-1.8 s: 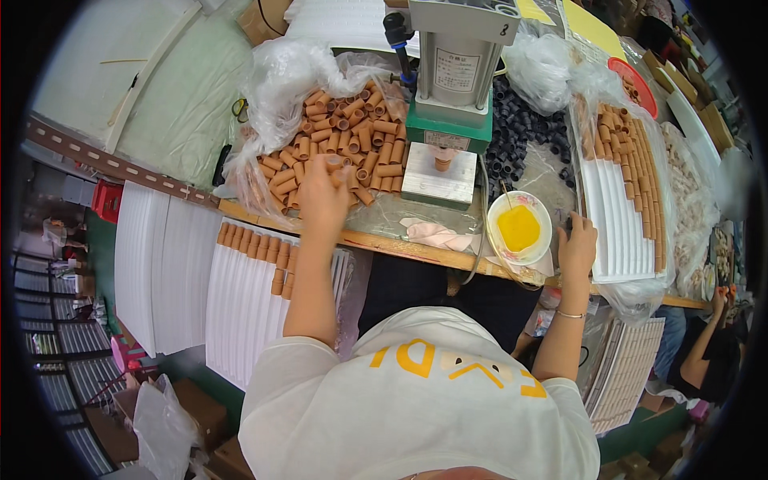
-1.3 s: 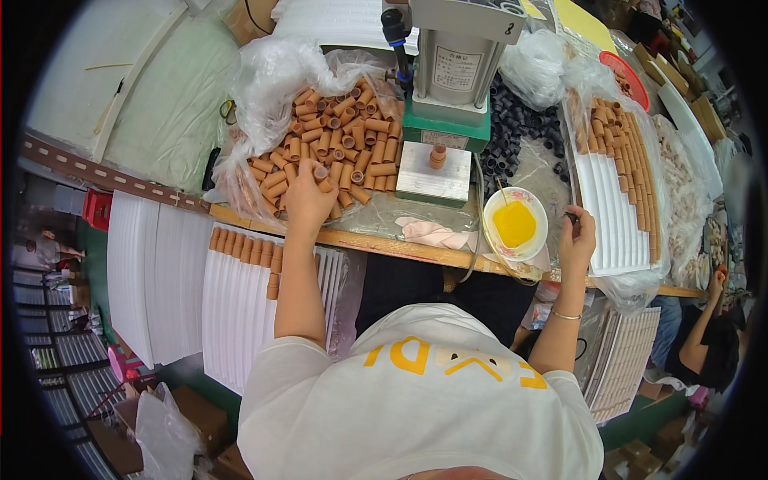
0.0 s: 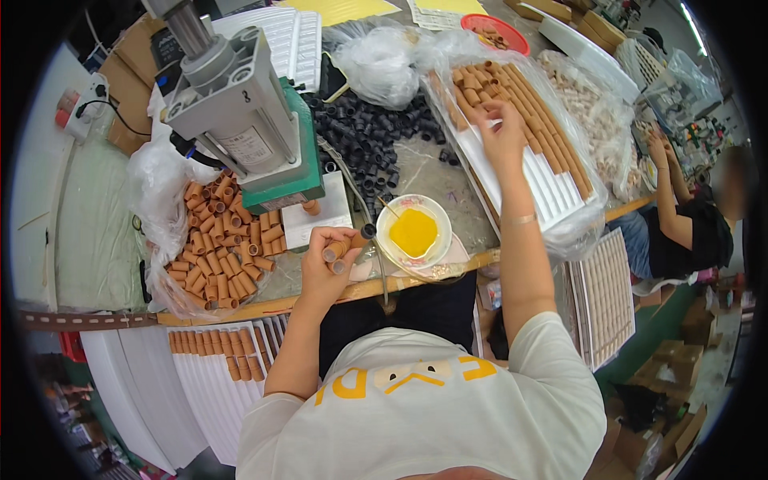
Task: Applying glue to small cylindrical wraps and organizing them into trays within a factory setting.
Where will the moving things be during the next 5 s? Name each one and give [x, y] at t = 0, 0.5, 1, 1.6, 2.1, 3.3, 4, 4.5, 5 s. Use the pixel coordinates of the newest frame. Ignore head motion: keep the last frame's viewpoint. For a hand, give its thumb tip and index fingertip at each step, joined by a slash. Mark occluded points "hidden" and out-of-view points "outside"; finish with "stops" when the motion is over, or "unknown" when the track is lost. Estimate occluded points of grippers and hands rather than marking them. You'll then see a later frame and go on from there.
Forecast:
bunch of brown tubes: [341, 250] [329, 251] [326, 280] [296, 271] hidden [317, 324] [217, 372] stops
short brown cap: [480, 113] [435, 174] [377, 252] [369, 254] [327, 194] hidden hidden hidden hidden
left hand: [357, 251]/[340, 240] [344, 247]/[331, 234] [341, 279]/[327, 264] [333, 257]/[322, 249] [301, 211]/[289, 198] [339, 312]/[324, 299] [225, 372]/[217, 375] [199, 380]/[194, 377] [220, 296]/[208, 286]
right hand: [469, 118]/[479, 110] [511, 123]/[511, 110] [381, 261]/[364, 241] [379, 267]/[374, 244] [331, 204]/[337, 187] [343, 299]/[346, 285] [445, 178]/[446, 182] [377, 161]/[393, 158] [450, 164]/[455, 161]

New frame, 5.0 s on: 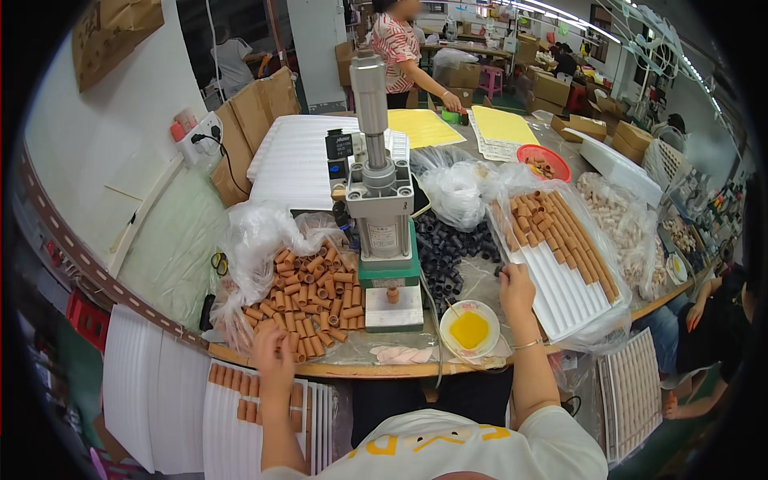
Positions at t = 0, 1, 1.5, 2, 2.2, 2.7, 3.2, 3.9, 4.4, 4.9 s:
white grooved tray of brown caps: [556, 262] [556, 262] [556, 262] [556, 262] [556, 262] [560, 266] [557, 281] stops
brown tube: hidden [311, 296] [437, 323] [436, 321] [431, 322] [418, 327] [427, 329] [436, 327] [434, 305] [387, 294]
black plastic insert: [499, 271] [476, 300] [458, 320] [447, 318] [441, 320] [428, 324] [435, 325] hidden hidden hidden
left hand: [287, 343]/[280, 330] [320, 300]/[313, 290] [436, 332]/[436, 315] [437, 328]/[436, 316] [433, 330]/[431, 317] [419, 332]/[418, 320] [426, 333]/[426, 322] [419, 330]/[418, 319] [397, 305]/[377, 282] [353, 325]/[348, 307]
right hand: [502, 275]/[506, 273] [463, 333]/[463, 330] [464, 329]/[468, 323] [532, 314]/[542, 302] [541, 310]/[543, 310] [553, 313]/[551, 315] [559, 333]/[568, 331] [452, 338]/[454, 323] [425, 318]/[432, 305] [388, 307]/[397, 281]

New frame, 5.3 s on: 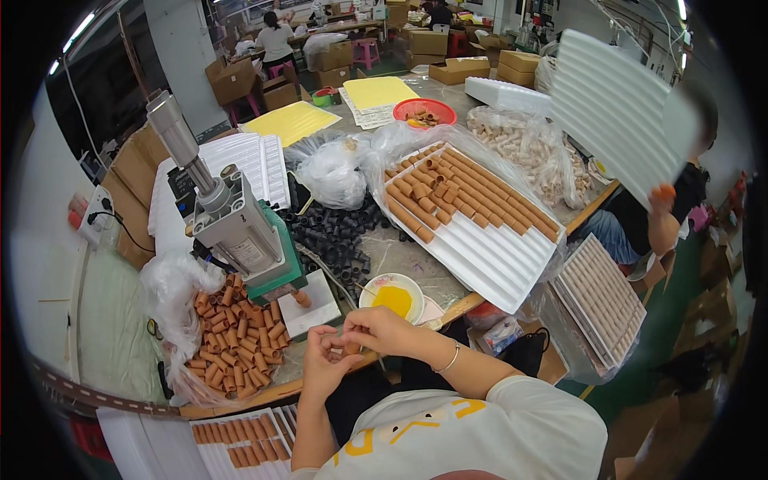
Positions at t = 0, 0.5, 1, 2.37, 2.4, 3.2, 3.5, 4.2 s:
bunch of brown tubes: hidden hidden [257, 359] [341, 337] [341, 336] [344, 320] stops
black plastic insert: hidden hidden hidden [394, 310] [394, 310] [371, 306] [374, 306] [365, 302]
left hand: [356, 354]/[334, 330] [354, 351]/[331, 335] [263, 361]/[250, 354] [355, 337]/[348, 320] [355, 336]/[348, 319] [343, 314]/[350, 310] [342, 313]/[348, 309] [348, 310]/[354, 307]
right hand: [346, 343]/[340, 329] [351, 350]/[349, 334] [377, 262]/[369, 245] [399, 313]/[396, 307] [398, 313]/[395, 306] [380, 314]/[381, 306] [385, 311]/[385, 303] [373, 312]/[372, 305]

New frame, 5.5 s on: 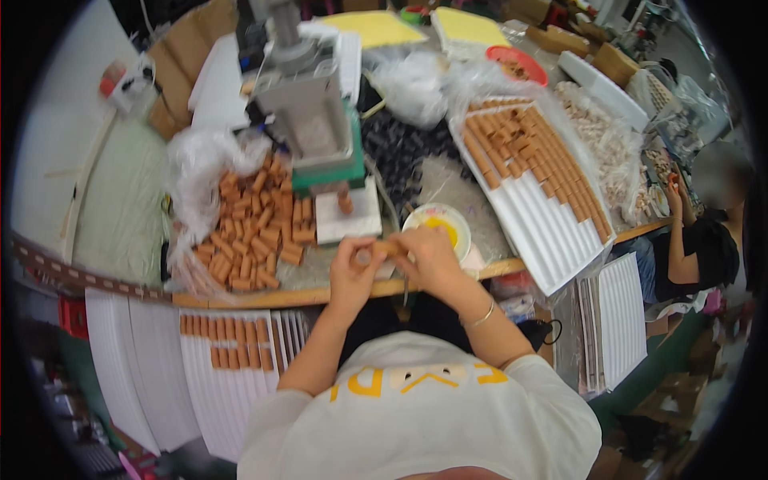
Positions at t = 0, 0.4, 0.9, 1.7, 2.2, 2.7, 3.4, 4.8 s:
bunch of brown tubes: [367, 254] [330, 209] [349, 263] [279, 260] [293, 262] [326, 261] [366, 248] [355, 243]
black plastic insert: hidden hidden hidden hidden hidden [439, 245] [403, 247] hidden
left hand: [382, 253]/[369, 239] [338, 211]/[329, 200] [358, 271]/[359, 245] [280, 262]/[278, 251] [289, 266]/[293, 255] [338, 266]/[327, 253] [370, 241]/[377, 236] [370, 242]/[350, 235]
right hand: [398, 257]/[397, 240] [357, 216]/[368, 202] [368, 252]/[368, 229] [448, 191]/[451, 190] [431, 182]/[435, 181] [446, 249]/[446, 246] [410, 259]/[417, 252] [386, 262]/[393, 234]

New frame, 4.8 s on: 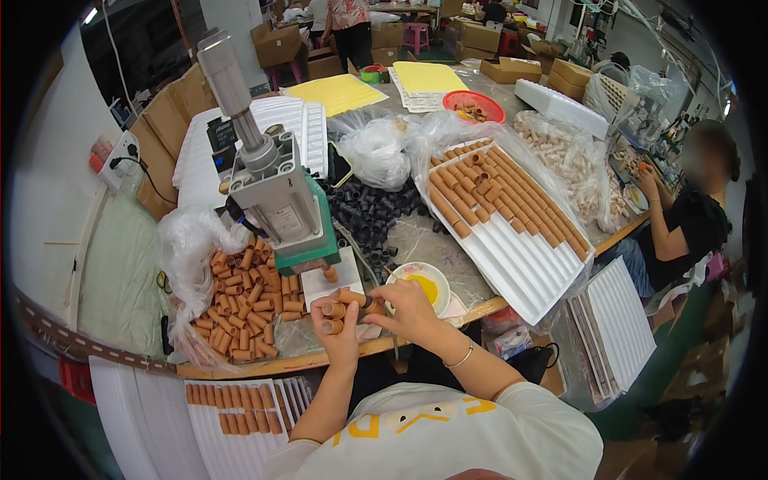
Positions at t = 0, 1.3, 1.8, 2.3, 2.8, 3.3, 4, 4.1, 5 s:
bunch of brown tubes: [340, 308] [332, 325] [317, 348] [211, 422] stops
left hand: [352, 306]/[333, 301] [351, 333]/[334, 317] [320, 352]/[306, 341] [221, 425]/[208, 424] [195, 430]/[192, 421] [217, 442]/[208, 433] [240, 383]/[234, 376] [243, 366]/[238, 356] [384, 315]/[379, 298]
right hand: [370, 322]/[373, 296] [356, 318]/[353, 302] [379, 284]/[381, 272] [413, 221]/[410, 212] [411, 221]/[405, 208] [427, 221]/[424, 211] [459, 251]/[460, 251] [447, 263]/[448, 262] [397, 307]/[399, 300]

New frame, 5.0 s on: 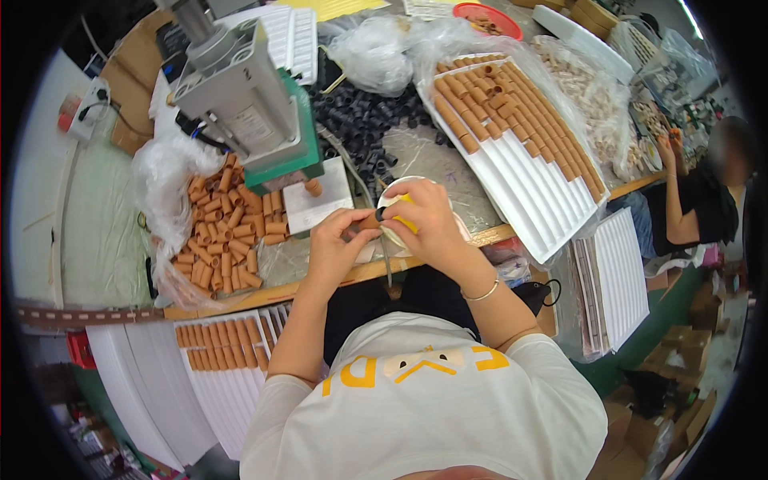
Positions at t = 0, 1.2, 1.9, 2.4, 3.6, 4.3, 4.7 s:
brown tube: [367, 222] [333, 234] [346, 224] [315, 186] [302, 189] stops
black plastic insert: [382, 214] [358, 222] hidden hidden hidden hidden hidden
pair of brown tubes: hidden hidden hidden hidden [245, 263] [247, 269] [310, 230]
black plastic insert: hidden hidden hidden hidden hidden [407, 131] [414, 187]
left hand: [374, 234]/[369, 213] [344, 237]/[338, 219] [341, 224]/[331, 211] [270, 217]/[262, 202] [254, 275]/[239, 265] [259, 273]/[246, 265] [322, 235]/[312, 217]
right hand: [389, 225]/[393, 217] [375, 238]/[364, 214] [363, 232]/[358, 214] [316, 200]/[323, 188] [378, 159]/[381, 141] [410, 138]/[411, 130] [416, 190]/[420, 186]

